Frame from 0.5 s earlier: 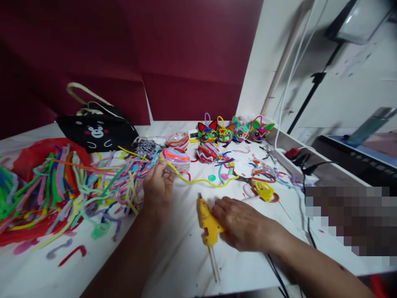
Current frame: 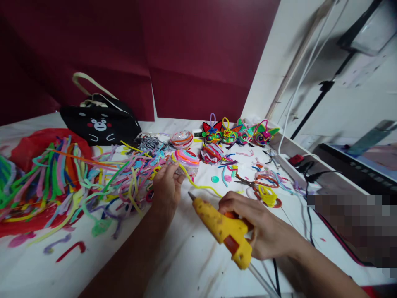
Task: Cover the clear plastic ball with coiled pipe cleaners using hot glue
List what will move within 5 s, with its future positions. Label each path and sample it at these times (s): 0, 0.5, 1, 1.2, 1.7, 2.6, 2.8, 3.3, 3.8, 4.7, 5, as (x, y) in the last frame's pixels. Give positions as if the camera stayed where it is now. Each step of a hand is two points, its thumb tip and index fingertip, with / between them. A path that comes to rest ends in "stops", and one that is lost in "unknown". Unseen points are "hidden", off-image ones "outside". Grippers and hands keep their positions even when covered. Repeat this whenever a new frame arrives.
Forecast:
clear plastic ball wrapped in pipe cleaners: (185, 163) (199, 162) (199, 164) (200, 164) (197, 164) (202, 168) (201, 167) (196, 165) (199, 166) stops
yellow hot glue gun: (222, 229) (224, 196) (221, 196) (220, 197) (220, 197) (215, 200) stops
left hand: (181, 164)/(172, 166) (194, 166)/(187, 165) (193, 167)/(186, 165) (193, 168)/(184, 167) (189, 165)/(184, 167) (193, 169)/(190, 168) (191, 168)/(188, 167) (186, 165)/(182, 165) unknown
right hand: (226, 240)/(223, 223) (226, 206)/(223, 201) (225, 204)/(220, 201) (224, 204)/(221, 203) (225, 203)/(225, 205) (224, 205)/(220, 208) (223, 205)/(220, 208) (225, 205)/(221, 207) (226, 203)/(222, 207) (223, 206)/(219, 207) (224, 206)/(220, 207)

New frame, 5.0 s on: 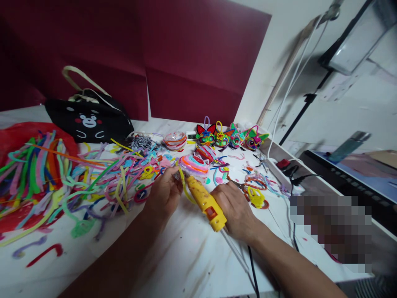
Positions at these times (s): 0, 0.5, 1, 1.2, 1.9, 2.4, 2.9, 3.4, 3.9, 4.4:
clear plastic ball wrapped in pipe cleaners: (192, 168) (189, 166) (185, 164) (188, 167) (194, 169) (193, 168) (190, 167) (186, 164) (181, 162) (168, 159)
yellow hot glue gun: (206, 202) (207, 203) (207, 202) (206, 203) (206, 202) (206, 203) (207, 204) (208, 203) (209, 200) (196, 235)
left hand: (180, 167)/(180, 164) (176, 165)/(175, 163) (172, 164)/(172, 158) (177, 166)/(175, 163) (184, 169)/(182, 167) (183, 168)/(177, 170) (178, 166)/(175, 166) (173, 165)/(172, 158) (167, 162)/(168, 156) (159, 158)/(153, 161)
right hand: (213, 205)/(209, 207) (215, 205)/(210, 207) (215, 204)/(210, 207) (214, 205)/(209, 207) (213, 205)/(209, 207) (213, 206)/(210, 208) (212, 208)/(210, 208) (214, 206)/(211, 208) (216, 202)/(212, 205) (201, 237)/(201, 229)

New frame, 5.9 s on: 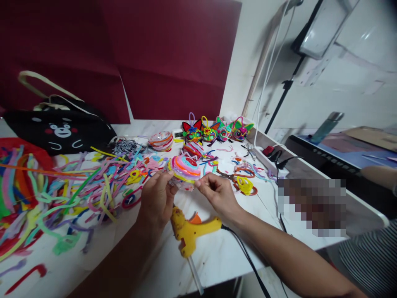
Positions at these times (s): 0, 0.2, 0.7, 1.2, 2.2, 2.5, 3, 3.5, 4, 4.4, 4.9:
clear plastic ball wrapped in pipe cleaners: (184, 172) (185, 172) (186, 172) (189, 178) (195, 169) (194, 170) (189, 169) (182, 167) (163, 158) (159, 157) (166, 158)
yellow hot glue gun: (189, 232) (189, 232) (189, 232) (189, 232) (189, 232) (189, 232) (189, 232) (189, 232) (186, 232) (186, 230) (187, 201)
left hand: (175, 171)/(170, 174) (175, 171)/(172, 172) (172, 172)/(171, 168) (174, 172)/(179, 164) (199, 181)/(198, 168) (196, 177)/(195, 172) (188, 173)/(184, 172) (178, 168)/(174, 164) (156, 164)/(152, 161) (152, 164)/(148, 158) (158, 165)/(153, 162)
right hand: (195, 183)/(199, 190) (194, 183)/(200, 189) (194, 185)/(203, 180) (195, 191)/(199, 166) (197, 180)/(206, 165) (195, 182)/(205, 167) (194, 184)/(203, 166) (197, 192)/(198, 181) (193, 240)/(186, 225) (200, 235)/(192, 223) (201, 209)/(190, 197)

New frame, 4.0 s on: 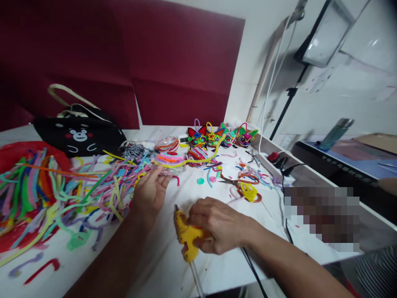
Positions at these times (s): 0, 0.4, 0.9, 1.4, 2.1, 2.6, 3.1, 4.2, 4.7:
yellow hot glue gun: (189, 235) (189, 233) (190, 204) (193, 202) (198, 197) (199, 196) (199, 197) (201, 195) (201, 193)
left hand: (163, 167)/(159, 165) (158, 168)/(155, 162) (165, 169)/(160, 165) (172, 167)/(167, 167) (175, 167)/(169, 161) (170, 164)/(164, 159) (175, 166)/(169, 159) (169, 164)/(165, 163) (166, 164)/(162, 164)
right hand: (195, 244)/(189, 228) (203, 239)/(195, 227) (204, 212)/(194, 201) (196, 214)/(193, 196) (202, 209)/(197, 197) (201, 207)/(198, 198) (201, 205)/(199, 200) (204, 205)/(200, 198) (205, 203)/(201, 197)

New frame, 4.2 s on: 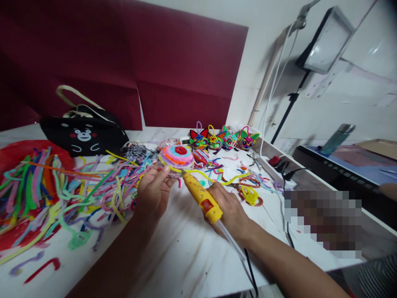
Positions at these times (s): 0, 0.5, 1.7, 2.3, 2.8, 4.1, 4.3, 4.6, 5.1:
clear plastic ball wrapped in pipe cleaners: (176, 159) (175, 159) (176, 160) (174, 160) (174, 160) (190, 171) (192, 171) (194, 173) (196, 174)
yellow hot glue gun: (203, 197) (203, 195) (204, 195) (205, 193) (206, 191) (201, 209) stops
left hand: (173, 166)/(168, 164) (170, 165)/(165, 166) (169, 165)/(164, 164) (166, 165)/(163, 164) (165, 165)/(162, 162) (185, 174)/(181, 174) (189, 174)/(184, 173) (191, 176)/(185, 172) (186, 175)/(185, 168)
right hand: (206, 207)/(202, 200) (207, 206)/(203, 199) (208, 206)/(205, 200) (208, 203)/(205, 198) (208, 201)/(207, 196) (208, 189)/(205, 183) (210, 187)/(207, 186) (213, 183)/(211, 187) (211, 182)/(213, 188)

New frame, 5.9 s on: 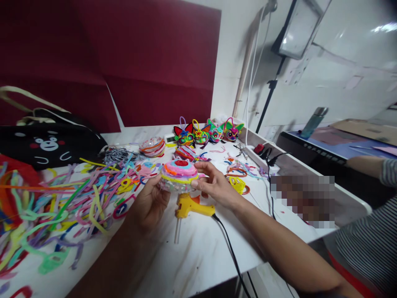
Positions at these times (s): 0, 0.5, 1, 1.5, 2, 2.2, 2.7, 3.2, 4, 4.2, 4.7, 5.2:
clear plastic ball wrapped in pipe cleaners: (180, 175) (180, 176) (179, 177) (180, 178) (181, 179) (181, 179) (182, 177) (157, 168) (153, 167) (150, 165) (153, 166) (158, 164)
yellow hot glue gun: (188, 206) (188, 206) (188, 206) (188, 206) (188, 206) (188, 206) (188, 206) (188, 206) (186, 202) (185, 193) (190, 186) (202, 178)
left hand: (160, 176)/(167, 163) (159, 172)/(169, 162) (189, 185)/(188, 175) (186, 184)/(184, 180) (185, 185)/(182, 183) (185, 186)/(182, 181) (184, 182)/(180, 179) (153, 173)/(148, 174) (145, 173)/(141, 172) (142, 173)/(140, 168) (144, 172)/(142, 168) (154, 170)/(152, 167)
right hand: (190, 187)/(195, 169) (188, 186)/(194, 168) (185, 183)/(195, 170) (185, 185)/(196, 174) (184, 189)/(194, 175) (185, 190)/(194, 176) (186, 190)/(194, 174) (193, 189)/(192, 191) (195, 210)/(187, 196) (196, 198)/(189, 190) (195, 190)/(192, 187) (194, 186)/(194, 187)

